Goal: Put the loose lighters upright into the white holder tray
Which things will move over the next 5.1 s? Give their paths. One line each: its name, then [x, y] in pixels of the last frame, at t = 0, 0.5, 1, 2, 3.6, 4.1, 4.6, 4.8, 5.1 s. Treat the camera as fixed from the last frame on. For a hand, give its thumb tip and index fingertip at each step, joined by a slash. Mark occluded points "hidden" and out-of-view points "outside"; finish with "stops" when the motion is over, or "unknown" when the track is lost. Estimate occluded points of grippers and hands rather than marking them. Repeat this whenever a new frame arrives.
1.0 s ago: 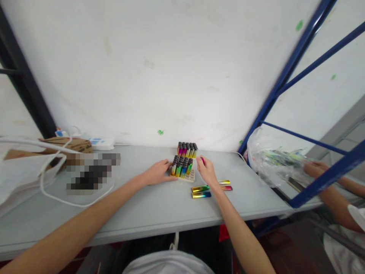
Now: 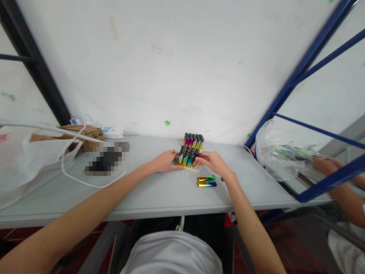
red and gold lighter: [233, 178] [233, 178] [236, 179] [220, 147] [208, 152] [197, 161] stops
silver and gold lighter: [231, 173] [231, 173] [224, 173] [214, 165] stops
right hand: [196, 159]/[198, 164] [208, 162]/[208, 163] [229, 181]/[225, 173] [216, 146]/[215, 149] [206, 146]/[202, 152] [196, 160]/[198, 161] [194, 163]/[200, 166] [196, 164]/[200, 167] [195, 164]/[197, 167]

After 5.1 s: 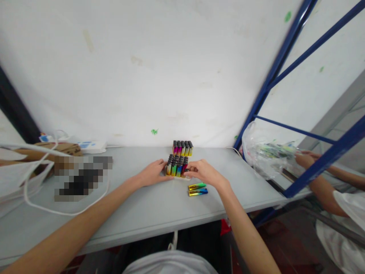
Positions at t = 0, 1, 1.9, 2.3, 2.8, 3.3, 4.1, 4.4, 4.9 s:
blue and gold lighter: [198, 193] [194, 186] [203, 157] [200, 157] [201, 158] [197, 156] [190, 162] [188, 165] [188, 165]
right hand: [184, 174]/[187, 176] [201, 190]/[201, 185] [206, 151]/[203, 153] [199, 149]/[197, 156] [196, 154]/[198, 162] [192, 155]/[192, 160] [189, 162]/[189, 165] [186, 167]/[186, 169] [203, 166]/[202, 162]

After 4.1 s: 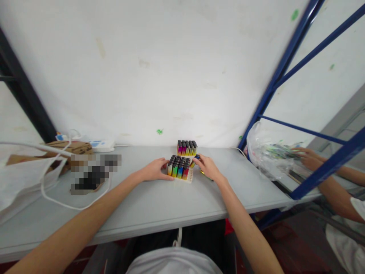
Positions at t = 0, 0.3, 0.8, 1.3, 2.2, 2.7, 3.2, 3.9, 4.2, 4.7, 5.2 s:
silver and gold lighter: [207, 170] [207, 170] [207, 170] [209, 158] [201, 158] [194, 166] stops
green and gold lighter: [206, 176] [206, 176] [206, 176] [206, 176] [206, 176] [206, 176] [206, 176] [206, 176] [206, 176] [202, 163] [205, 158]
right hand: [193, 161]/[194, 165] [191, 166]/[190, 168] [208, 166]/[206, 162] [206, 156]/[205, 156] [197, 156]/[202, 163] [194, 162]/[199, 169] [192, 167]/[196, 173] [192, 167]/[197, 174] [196, 171]/[198, 173] [201, 166]/[201, 164] [200, 153]/[199, 153]

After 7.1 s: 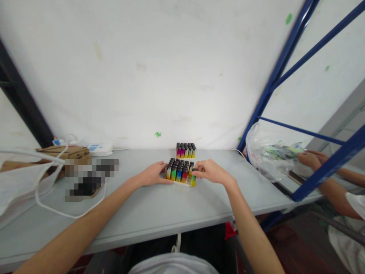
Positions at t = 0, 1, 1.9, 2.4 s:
white lighter holder tray: [179, 179] [178, 179] [178, 179] [184, 171]
green and gold lighter: [194, 178] [191, 173] [190, 172] [195, 165]
left hand: [173, 183]/[169, 173] [173, 184]/[168, 173] [173, 183]/[168, 173] [181, 176]/[173, 168]
right hand: [192, 173]/[196, 174] [191, 171]/[195, 174] [190, 179]/[194, 180] [201, 170]/[202, 170]

